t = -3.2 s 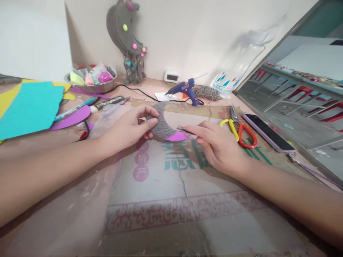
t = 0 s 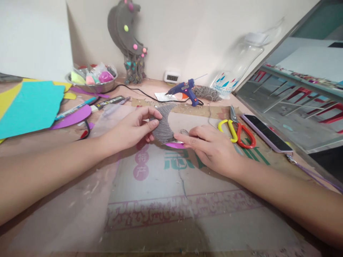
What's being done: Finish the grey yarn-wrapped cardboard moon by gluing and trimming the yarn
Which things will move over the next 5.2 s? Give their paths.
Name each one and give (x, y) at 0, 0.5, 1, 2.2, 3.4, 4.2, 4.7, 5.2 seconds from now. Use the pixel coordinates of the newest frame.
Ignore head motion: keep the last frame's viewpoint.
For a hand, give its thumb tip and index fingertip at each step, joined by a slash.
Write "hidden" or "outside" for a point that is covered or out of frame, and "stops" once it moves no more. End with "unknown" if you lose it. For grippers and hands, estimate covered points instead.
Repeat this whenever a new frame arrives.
grey yarn-wrapped purple moon cutout: (163, 127) (163, 127) (163, 127) (167, 132) (164, 111) (181, 85) (161, 117) (160, 119)
small pink thread snips: (178, 142) (174, 145) (174, 144) (179, 131) (197, 117) stops
left hand: (161, 122)/(161, 119) (161, 121)/(161, 118) (163, 121)/(161, 119) (169, 131)/(167, 134) (153, 106)/(153, 119) (136, 76)/(142, 57) (162, 115)/(162, 124) (161, 118)/(160, 126)
right hand: (192, 143)/(176, 137) (190, 146)/(176, 136) (191, 148)/(175, 137) (188, 139)/(180, 125) (195, 108)/(186, 109) (186, 84)/(189, 102) (181, 117)/(172, 117) (178, 135)/(173, 133)

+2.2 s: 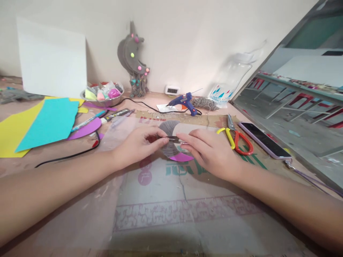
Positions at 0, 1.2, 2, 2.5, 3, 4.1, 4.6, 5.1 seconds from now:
grey yarn-wrapped purple moon cutout: (168, 141) (164, 124) (178, 104) (163, 128) (162, 130) (161, 128) (163, 125) (163, 124)
small pink thread snips: (178, 141) (192, 129) stops
left hand: (170, 140)/(168, 143) (156, 120)/(156, 131) (142, 97)/(146, 82) (163, 126)/(163, 134) (162, 129)/(162, 136) (160, 126)/(159, 133) (161, 136)/(166, 118) (161, 137)/(166, 126)
right hand: (187, 147)/(179, 135) (192, 120)/(184, 120) (182, 104)/(185, 116) (180, 128)/(172, 128) (177, 144)/(173, 142) (177, 139)/(175, 135) (176, 143)/(184, 151) (176, 143)/(183, 150)

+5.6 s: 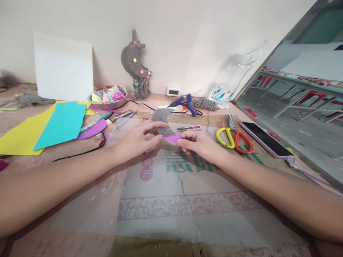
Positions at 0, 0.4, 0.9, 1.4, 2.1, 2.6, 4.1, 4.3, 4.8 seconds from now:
left hand: (160, 136)/(167, 126) (160, 131)/(167, 126) (160, 124)/(163, 112) (161, 127)/(165, 114) (161, 127)/(163, 117) (160, 126)/(163, 117) (158, 124)/(155, 130) (158, 124)/(154, 134) (167, 135)/(158, 143)
right hand: (176, 141)/(181, 148) (176, 141)/(182, 148) (176, 140)/(178, 144) (179, 135)/(182, 141) (179, 137)/(177, 136) (175, 142)/(177, 145) (173, 152)/(175, 150) (180, 133)/(179, 138) (173, 137)/(176, 144)

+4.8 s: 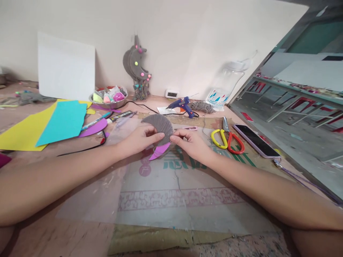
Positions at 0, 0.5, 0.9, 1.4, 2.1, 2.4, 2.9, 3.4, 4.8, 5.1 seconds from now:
grey yarn-wrapped purple moon cutout: (163, 129) (163, 127) (162, 127) (158, 124) (157, 123) stops
blue hot glue gun: (181, 104) (181, 104) (181, 104) (181, 104) (181, 104) (181, 104) (184, 103) (196, 111) (182, 141) (184, 141)
left hand: (165, 134)/(156, 142) (166, 133)/(158, 140) (164, 131)/(157, 140) (161, 127)/(154, 137) (159, 125)/(153, 134) stops
right hand: (171, 137)/(174, 143) (167, 142)/(172, 146) (173, 138)/(168, 142) (189, 122)/(190, 125) (185, 123)/(184, 123) (194, 113)/(195, 103) (182, 111)/(183, 108) (191, 119)/(192, 123) (175, 148)/(185, 149) (177, 149)/(184, 148)

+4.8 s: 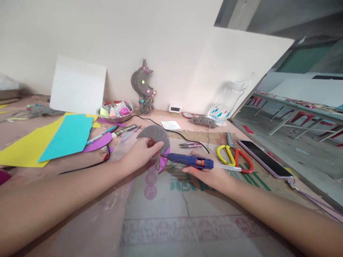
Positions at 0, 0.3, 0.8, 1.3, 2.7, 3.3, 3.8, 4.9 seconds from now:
blue hot glue gun: (190, 161) (192, 161) (192, 160) (191, 161) (194, 157) (196, 154) (197, 153) (213, 131)
right hand: (182, 167)/(192, 167) (183, 167)/(190, 166) (183, 167)/(188, 165) (182, 167)/(190, 166) (184, 162)/(190, 161) (186, 159)/(187, 155) (187, 156)/(189, 150) (206, 137)/(198, 141)

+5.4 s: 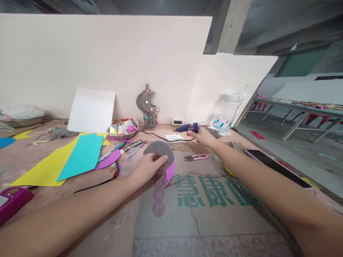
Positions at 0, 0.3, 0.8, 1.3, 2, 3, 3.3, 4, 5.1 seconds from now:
left hand: (169, 155)/(164, 166) (168, 156)/(164, 166) (166, 153)/(162, 163) (168, 156)/(163, 168) (169, 156)/(164, 168) (171, 161)/(165, 173) stops
right hand: (188, 132)/(190, 135) (188, 135)/(192, 139) (180, 168)/(184, 167) (178, 170)/(176, 165) (179, 167)/(185, 166) (179, 166)/(179, 168) (179, 166)/(180, 168) (180, 165)/(179, 168) (181, 164)/(182, 161)

